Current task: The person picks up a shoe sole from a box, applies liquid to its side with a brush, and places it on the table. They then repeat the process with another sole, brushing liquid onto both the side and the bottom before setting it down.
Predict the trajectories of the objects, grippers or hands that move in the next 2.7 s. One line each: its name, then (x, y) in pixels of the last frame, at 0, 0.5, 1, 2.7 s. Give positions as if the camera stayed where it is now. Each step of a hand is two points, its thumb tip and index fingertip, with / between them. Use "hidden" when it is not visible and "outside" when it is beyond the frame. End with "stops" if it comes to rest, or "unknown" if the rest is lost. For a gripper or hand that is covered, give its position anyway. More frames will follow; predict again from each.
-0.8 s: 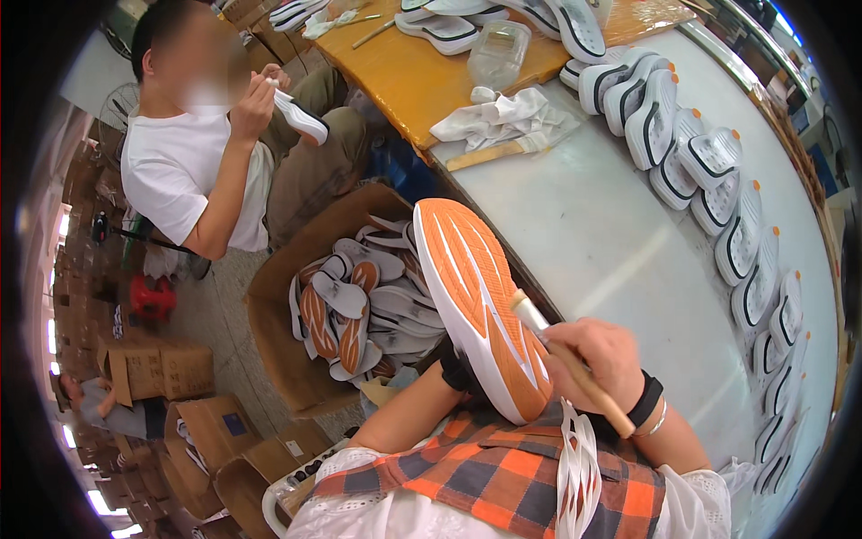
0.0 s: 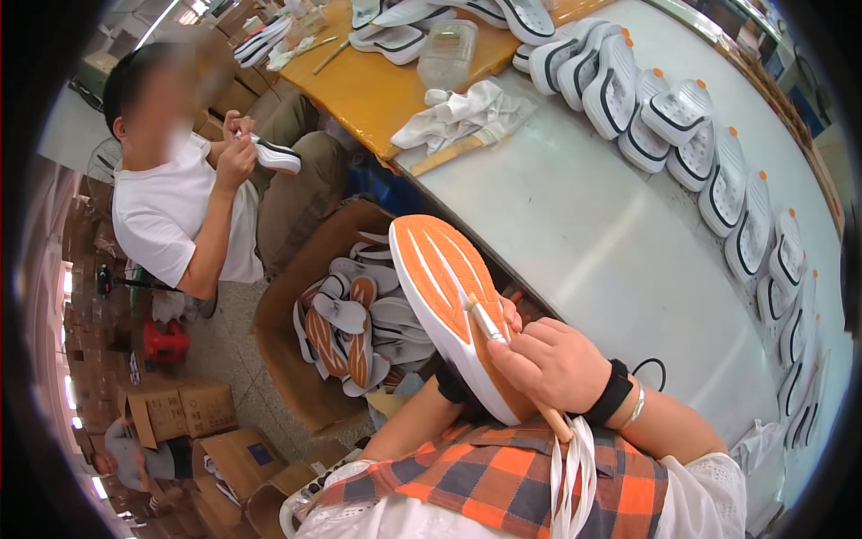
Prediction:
orange and white shoe sole: (459, 317) (458, 317) (460, 313) (390, 98)
wooden-handled brush: (519, 367) (523, 371) (526, 375) (615, 288)
left hand: (454, 298)/(494, 297) (460, 301)/(499, 304) (463, 301)/(498, 305) (425, 104)/(391, 97)
right hand: (517, 374)/(499, 354) (521, 372)/(501, 353) (522, 374)/(501, 354) (596, 285)/(588, 271)

